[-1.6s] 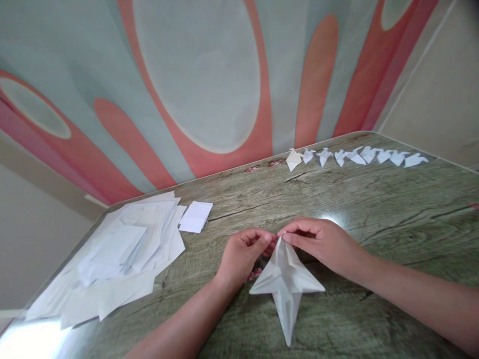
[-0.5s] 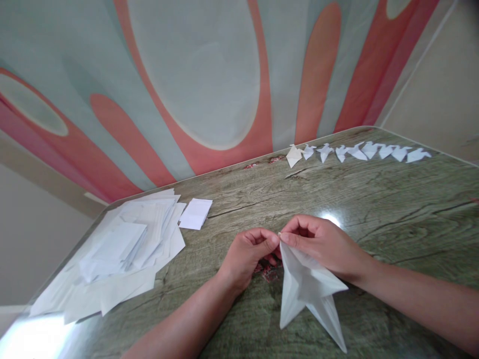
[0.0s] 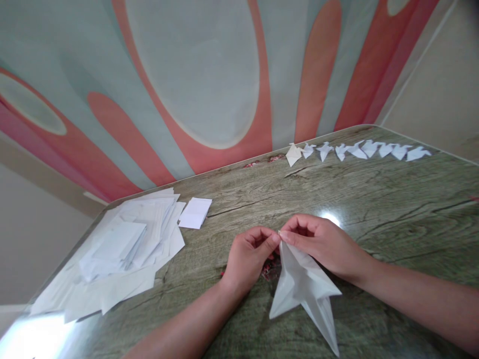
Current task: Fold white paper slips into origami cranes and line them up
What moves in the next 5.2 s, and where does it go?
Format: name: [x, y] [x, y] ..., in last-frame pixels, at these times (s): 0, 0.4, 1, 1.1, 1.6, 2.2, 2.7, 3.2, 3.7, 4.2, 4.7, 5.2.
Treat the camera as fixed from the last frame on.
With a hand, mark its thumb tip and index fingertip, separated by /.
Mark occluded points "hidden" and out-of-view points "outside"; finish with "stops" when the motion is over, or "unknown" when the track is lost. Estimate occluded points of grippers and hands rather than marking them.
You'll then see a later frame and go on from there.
white lined origami paper: [302, 283] [308, 286] [306, 289] [304, 288] [306, 288] [302, 287] [305, 287] [307, 281] [307, 274] [302, 270] [289, 260] [277, 266]
left hand: [283, 236]/[280, 244] [285, 236]/[281, 245] [286, 241]/[280, 249] [286, 240]/[280, 249] [286, 241]/[283, 250] [286, 242]/[281, 251] [288, 245]/[282, 253] [287, 255]/[284, 261] [281, 257]/[286, 251] [286, 250]/[286, 253] [277, 243]/[275, 249] [270, 242]/[271, 234]
right hand: [282, 234]/[284, 241] [282, 233]/[283, 242] [282, 234]/[282, 243] [283, 231]/[280, 242] [283, 230]/[284, 241] [281, 236]/[283, 244] [283, 236]/[284, 245] [287, 230]/[287, 238] [288, 226]/[289, 233] [285, 225]/[285, 228] [286, 229]/[282, 229] [282, 243]/[282, 243]

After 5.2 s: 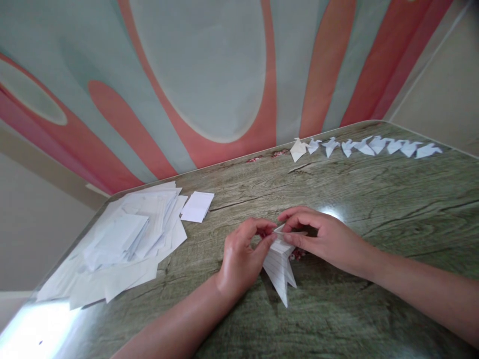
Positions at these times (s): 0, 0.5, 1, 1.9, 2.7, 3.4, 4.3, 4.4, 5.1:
white lined origami paper: [280, 260] [288, 266] [282, 262] [272, 229] [284, 232] [278, 229] [280, 235] [282, 237] [291, 242]
left hand: [273, 237]/[274, 228] [281, 241]/[282, 240] [276, 237]/[279, 230] [263, 222]/[259, 226] [281, 238]/[290, 235] [279, 232]/[278, 229] [284, 233]/[284, 235] [285, 235]/[284, 238] [290, 251]/[288, 258]
right hand: [285, 237]/[285, 238] [285, 239]/[288, 242] [289, 236]/[289, 241] [289, 238]/[287, 230] [288, 244]/[278, 246] [291, 226]/[290, 229] [288, 233]/[289, 240] [288, 232]/[287, 229] [288, 223]/[288, 228]

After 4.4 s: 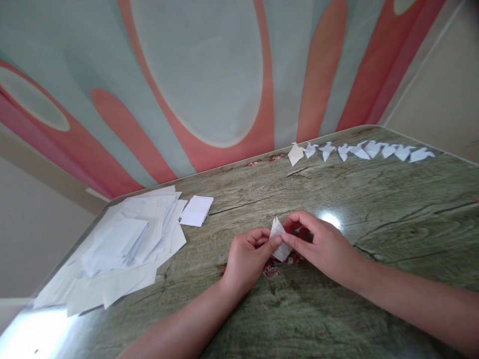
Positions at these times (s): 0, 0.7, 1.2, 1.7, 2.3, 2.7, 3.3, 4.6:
white lined origami paper: [280, 240] [289, 246] [278, 237] [278, 235] [283, 247] [281, 245] [280, 238] [280, 240]
left hand: [283, 238]/[283, 241] [288, 255]/[286, 262] [279, 237]/[273, 236] [272, 233]/[266, 220] [282, 238]/[280, 255] [278, 237]/[277, 251] [271, 233]/[272, 228] [279, 236]/[275, 234]
right hand: [286, 236]/[285, 233] [286, 227]/[286, 232] [283, 240]/[288, 242] [284, 247]/[296, 251] [283, 236]/[290, 250] [283, 237]/[295, 247] [288, 229]/[278, 227] [282, 236]/[282, 239]

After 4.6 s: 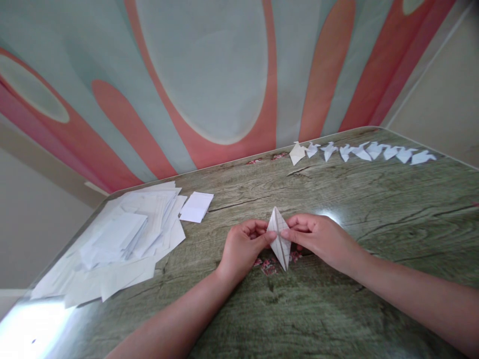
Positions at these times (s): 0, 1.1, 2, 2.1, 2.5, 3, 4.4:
white lined origami paper: [279, 237] [273, 225] stops
left hand: [279, 234]/[275, 231] [274, 225]/[262, 207] [269, 224]/[269, 215] [269, 225]/[269, 215] [272, 230]/[272, 218] [273, 224]/[266, 231] [278, 229]/[270, 226]
right hand: [282, 233]/[281, 236] [288, 230]/[275, 232] [284, 231]/[273, 222] [283, 230]/[273, 222] [284, 218]/[276, 222] [279, 224]/[287, 232] [278, 230]/[275, 230]

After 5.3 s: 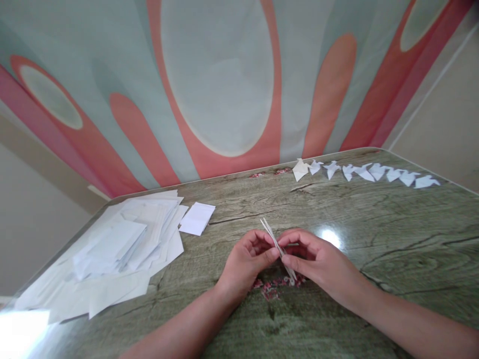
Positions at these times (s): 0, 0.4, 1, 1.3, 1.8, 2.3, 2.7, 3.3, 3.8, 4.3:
white lined origami paper: [279, 250] [283, 250] [281, 252] [280, 250] [286, 264] [291, 269] [290, 268] [290, 265] [288, 265] [281, 258]
left hand: [281, 252]/[273, 245] [284, 253]/[276, 244] [284, 251]/[275, 248] [274, 256]/[277, 259] [269, 267]/[284, 270] [273, 276]/[290, 278] [273, 274]/[287, 278] [272, 271]/[287, 276] [279, 270]/[285, 274] [282, 251]/[270, 252]
right hand: [284, 258]/[280, 248] [284, 251]/[283, 244] [285, 252]/[285, 254] [291, 256]/[290, 259] [299, 266]/[292, 271] [298, 270]/[293, 276] [298, 270]/[292, 275] [295, 270]/[292, 273] [295, 271]/[294, 273] [286, 251]/[290, 259]

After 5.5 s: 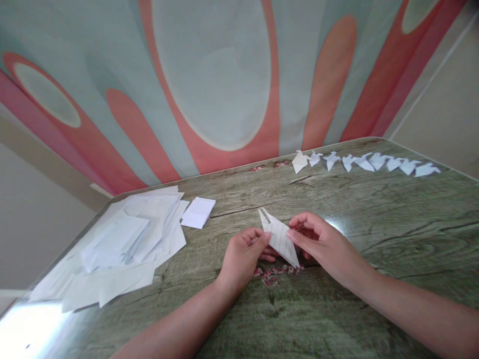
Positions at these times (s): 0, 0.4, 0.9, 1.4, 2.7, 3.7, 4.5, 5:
white lined origami paper: [279, 237] [283, 239] [283, 240] [286, 241] [281, 248] [290, 262] [277, 242] [285, 246]
left hand: [275, 234]/[273, 244] [283, 241]/[281, 237] [287, 246]/[288, 239] [288, 245]/[293, 242] [285, 240]/[282, 251] [294, 255]/[281, 267] [283, 246]/[285, 251] [279, 239]/[282, 237]
right hand: [288, 232]/[290, 229] [284, 239]/[294, 254] [283, 239]/[294, 253] [285, 238]/[298, 251] [283, 239]/[282, 248] [284, 240]/[281, 248] [298, 222]/[282, 227] [283, 239]/[285, 249]

